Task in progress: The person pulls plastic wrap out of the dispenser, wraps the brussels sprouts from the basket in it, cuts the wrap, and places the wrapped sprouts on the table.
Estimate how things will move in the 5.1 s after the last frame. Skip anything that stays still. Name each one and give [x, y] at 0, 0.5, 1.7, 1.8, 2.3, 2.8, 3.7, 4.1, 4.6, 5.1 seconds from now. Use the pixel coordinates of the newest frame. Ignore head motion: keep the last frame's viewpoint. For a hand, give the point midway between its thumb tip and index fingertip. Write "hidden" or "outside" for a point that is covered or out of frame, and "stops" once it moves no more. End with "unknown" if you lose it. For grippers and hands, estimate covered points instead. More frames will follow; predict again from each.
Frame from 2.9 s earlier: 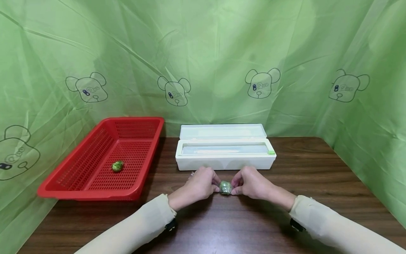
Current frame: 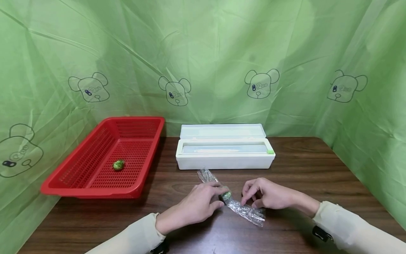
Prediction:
left hand: [226, 198] [226, 199] [213, 195] [215, 193] [219, 189] [215, 189] [217, 185] [223, 189] stops
right hand: [247, 209] [245, 210] [223, 184] [224, 184] [224, 184] [225, 184] [225, 182] stops

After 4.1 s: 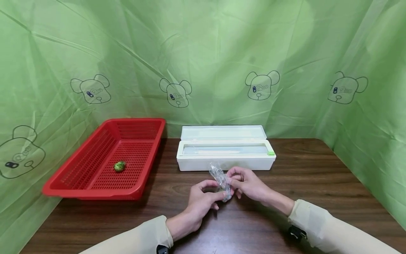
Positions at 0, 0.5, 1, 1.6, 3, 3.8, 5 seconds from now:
right hand: [226, 183] [226, 184] [224, 181] [228, 188] [230, 193] [228, 186] [228, 194]

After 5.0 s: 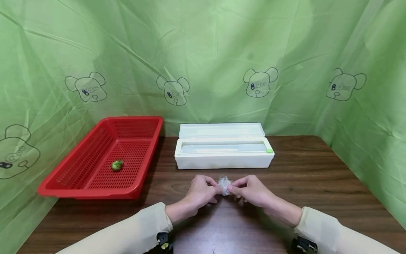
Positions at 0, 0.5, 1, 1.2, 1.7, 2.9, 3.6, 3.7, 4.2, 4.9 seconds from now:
left hand: [221, 194] [220, 189] [221, 187] [222, 187] [225, 184] [225, 187] [224, 185] [223, 184] [223, 189] [223, 189]
right hand: [227, 192] [229, 192] [228, 183] [225, 186] [224, 185] [226, 186] [226, 187] stops

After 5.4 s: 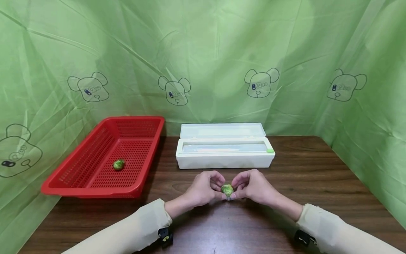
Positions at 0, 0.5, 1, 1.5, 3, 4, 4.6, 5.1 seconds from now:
brussels sprout in plastic wrap: [227, 191] [226, 192] [227, 192] [227, 192] [227, 194] [253, 185] [270, 181] [282, 177]
left hand: [225, 193] [227, 196] [227, 197] [227, 196] [219, 194] [245, 184] [258, 182] [265, 183]
right hand: [231, 194] [228, 196] [228, 197] [228, 196] [227, 196] [253, 185] [271, 181] [284, 177]

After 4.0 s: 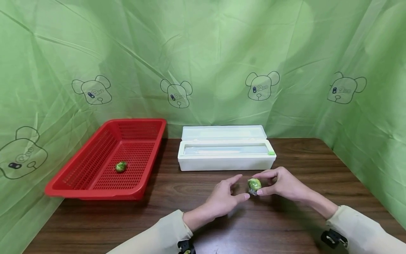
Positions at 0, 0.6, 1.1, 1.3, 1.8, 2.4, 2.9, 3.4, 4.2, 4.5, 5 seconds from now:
brussels sprout in plastic wrap: [254, 186] [271, 182] [283, 179] [287, 177] [294, 175] [297, 174] stops
left hand: [246, 186] [259, 184] [267, 185] [269, 185] [274, 186] [275, 187] [270, 189] [252, 191] [200, 164] [195, 152] [198, 152]
right hand: [254, 187] [272, 183] [285, 179] [290, 176] [297, 173] [299, 174] [302, 171] [280, 183] [263, 170] [263, 159] [262, 156]

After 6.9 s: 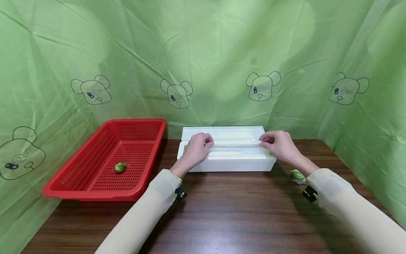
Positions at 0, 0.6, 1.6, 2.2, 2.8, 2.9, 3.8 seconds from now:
clear plastic wrap sheet: [233, 147] [231, 147] [229, 147] [229, 144] [228, 144] [228, 144] [227, 141]
left hand: [212, 145] [202, 149] [192, 149] [192, 139] [190, 144] [190, 142] [190, 133]
right hand: [260, 144] [263, 142] [264, 141] [265, 137] [266, 134] [266, 133] [268, 128]

